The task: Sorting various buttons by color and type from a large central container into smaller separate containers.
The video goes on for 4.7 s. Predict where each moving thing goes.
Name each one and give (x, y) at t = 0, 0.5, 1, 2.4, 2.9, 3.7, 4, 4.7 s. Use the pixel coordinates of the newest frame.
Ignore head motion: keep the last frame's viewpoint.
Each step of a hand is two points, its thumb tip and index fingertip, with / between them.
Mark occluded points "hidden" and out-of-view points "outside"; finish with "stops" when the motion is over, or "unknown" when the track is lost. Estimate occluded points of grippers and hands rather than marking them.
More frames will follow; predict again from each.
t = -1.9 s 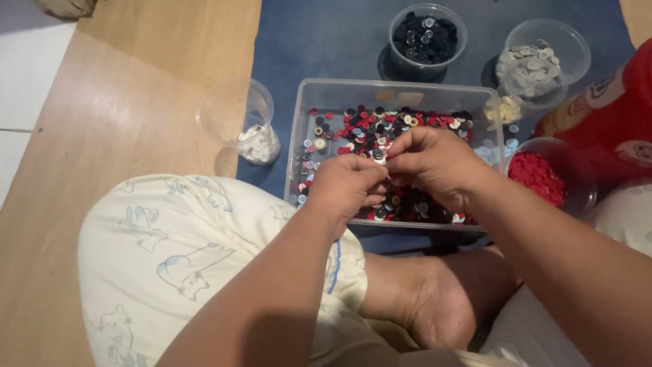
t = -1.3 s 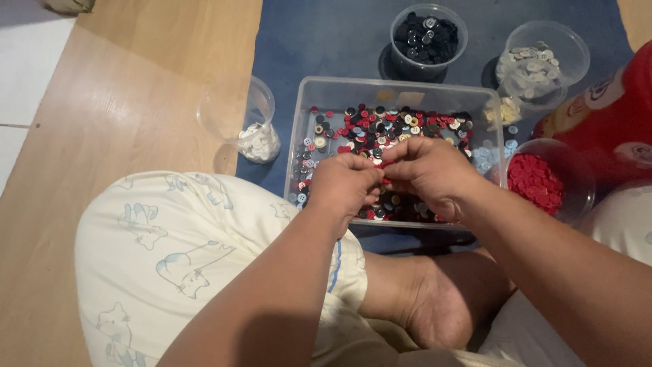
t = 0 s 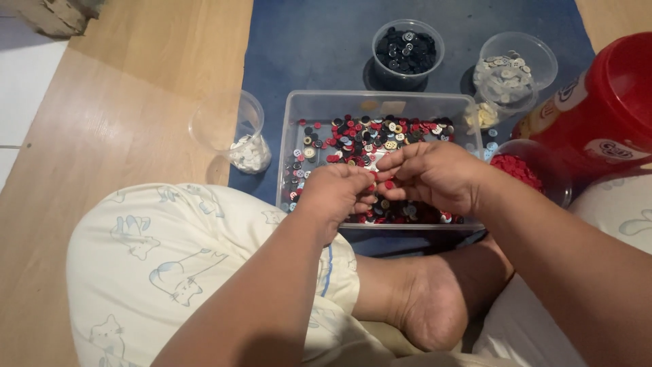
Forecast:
beige button: hidden hidden (392, 185) (384, 179) (383, 179) (380, 178) hidden hidden
left hand: (370, 177)/(370, 177) (372, 181)/(374, 175) (371, 178)/(368, 166) (373, 182)/(387, 170) (373, 188)/(378, 181) (372, 190)/(381, 158) (365, 191)/(369, 171) (359, 185)/(368, 178)
right hand: (400, 176)/(380, 165) (375, 181)/(370, 178) (390, 161)/(378, 167) (382, 153)/(380, 166) (516, 170)/(505, 172) (386, 188)/(386, 185) (506, 83)/(507, 69) (398, 138)/(391, 139)

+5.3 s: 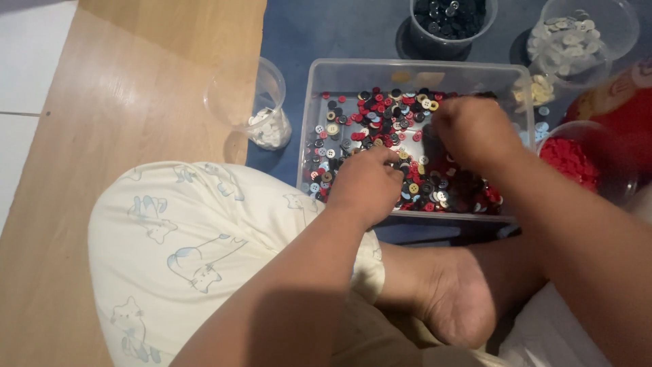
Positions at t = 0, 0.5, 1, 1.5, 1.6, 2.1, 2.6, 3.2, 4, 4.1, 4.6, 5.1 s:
left hand: (393, 176)/(395, 162) (394, 175)/(399, 165) (394, 175)/(399, 167) (394, 175)/(397, 166) (395, 177)/(397, 167) (393, 176)/(394, 166) (394, 164)/(404, 155) (403, 147)/(401, 151) (403, 154)/(399, 145) (406, 156)/(404, 146) (405, 167)/(400, 153) (403, 169)/(401, 156)
right hand: (443, 123)/(441, 127) (462, 112)/(453, 115) (581, 37)/(582, 42) (533, 94)/(523, 82) (498, 80)/(500, 92) (482, 77)/(479, 64) (432, 147)/(433, 141) (418, 165)/(423, 158) (411, 148)/(411, 141) (416, 153)/(414, 145) (600, 67)/(582, 46) (457, 117)/(449, 107)

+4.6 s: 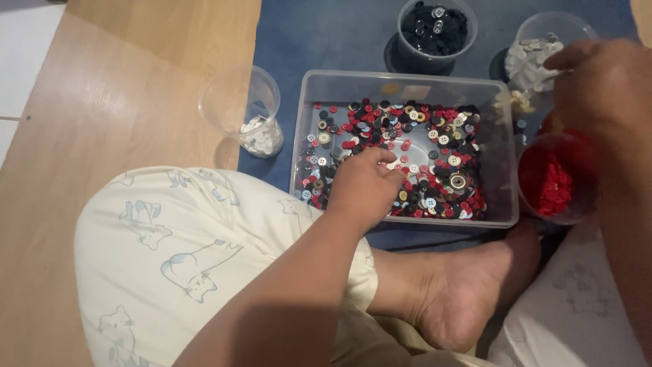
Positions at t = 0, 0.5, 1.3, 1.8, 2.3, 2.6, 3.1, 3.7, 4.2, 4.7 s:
left hand: (397, 176)/(391, 163) (395, 178)/(392, 166) (393, 175)/(394, 173) (387, 177)/(394, 176) (386, 177)/(392, 179) (387, 180)/(395, 183) (389, 175)/(394, 181) (388, 175)/(394, 178) (387, 176)/(395, 174) (397, 182)/(397, 185)
right hand: (576, 87)/(560, 67) (445, 130)/(438, 119) (404, 157)/(401, 150) (406, 198)/(407, 193) (419, 201)/(417, 196) (403, 178)/(402, 170) (506, 75)/(499, 77) (456, 129)/(451, 119) (430, 166)/(431, 160) (404, 171)/(406, 173)

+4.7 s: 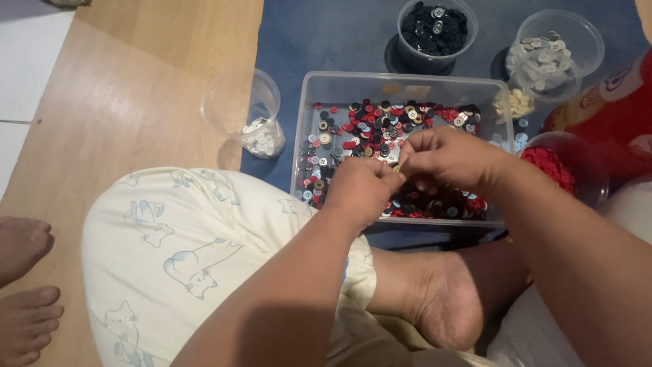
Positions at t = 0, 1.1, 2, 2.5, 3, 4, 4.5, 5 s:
white button: hidden hidden hidden hidden hidden (414, 158) (407, 166) (390, 163)
left hand: (397, 181)/(397, 184) (391, 163)/(397, 181) (389, 173)/(397, 177) (388, 174)/(397, 176) (389, 175)/(397, 176) (389, 168)/(399, 168) (392, 172)/(401, 173) (388, 173)/(392, 173)
right hand: (405, 171)/(407, 173) (400, 172)/(399, 165) (402, 170)/(396, 161) (401, 173)/(395, 162) (401, 175)/(397, 163) (422, 156)/(410, 143) (415, 165)/(404, 154) (395, 165)/(393, 152)

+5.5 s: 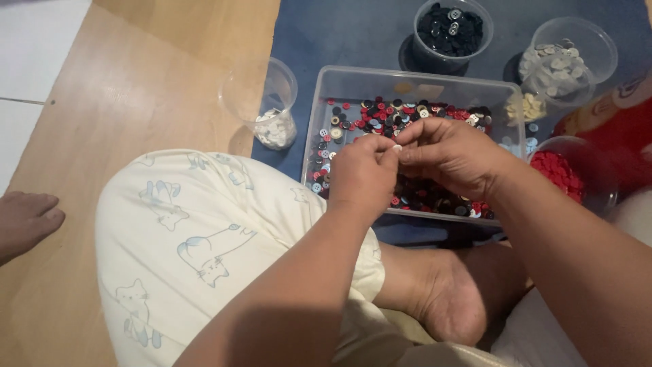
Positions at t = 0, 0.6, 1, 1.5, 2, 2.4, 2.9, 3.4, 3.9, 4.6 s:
white button: (397, 148) (265, 97) hidden hidden hidden hidden hidden hidden hidden hidden
left hand: (394, 152)/(394, 153) (256, 104)/(262, 107) (295, 104)/(300, 105) (371, 166)/(374, 158) (360, 167)/(359, 158) (357, 178)/(358, 171) (363, 173)/(377, 171) (373, 187)/(387, 179) (379, 188)/(386, 186) (387, 165)/(384, 181)
right hand: (399, 158)/(398, 140) (416, 161)/(403, 153) (410, 158)/(405, 149) (371, 194)/(370, 165) (376, 181)/(376, 163) (379, 191)/(375, 169) (437, 163)/(427, 156) (404, 184)/(399, 177) (395, 171)/(406, 165) (398, 163)/(397, 166)

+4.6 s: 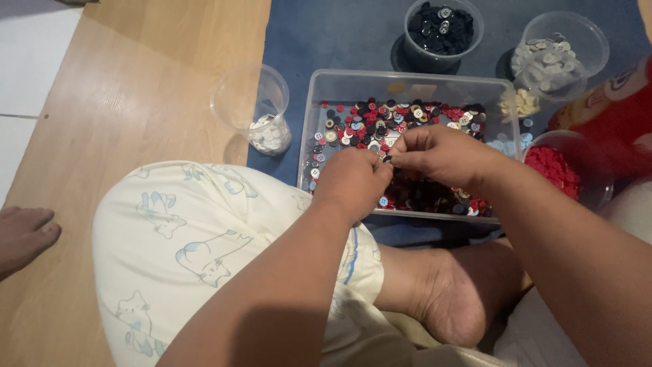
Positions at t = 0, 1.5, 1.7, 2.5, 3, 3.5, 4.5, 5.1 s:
bunch of red and black buttons: hidden hidden hidden hidden hidden (408, 169) (390, 153) (393, 154)
left hand: (383, 166)/(381, 182) (374, 184)/(377, 182) (371, 187)/(369, 189) (378, 177)/(384, 181) (369, 178)/(371, 184) (384, 171)/(394, 168) (390, 167)/(382, 164) (375, 166)/(381, 163)
right hand: (394, 164)/(393, 167) (424, 167)/(411, 140) (439, 181)/(428, 177) (446, 160)/(439, 160) (389, 209)/(386, 189) (414, 145)/(400, 150) (398, 153)/(391, 138) (395, 164)/(391, 143)

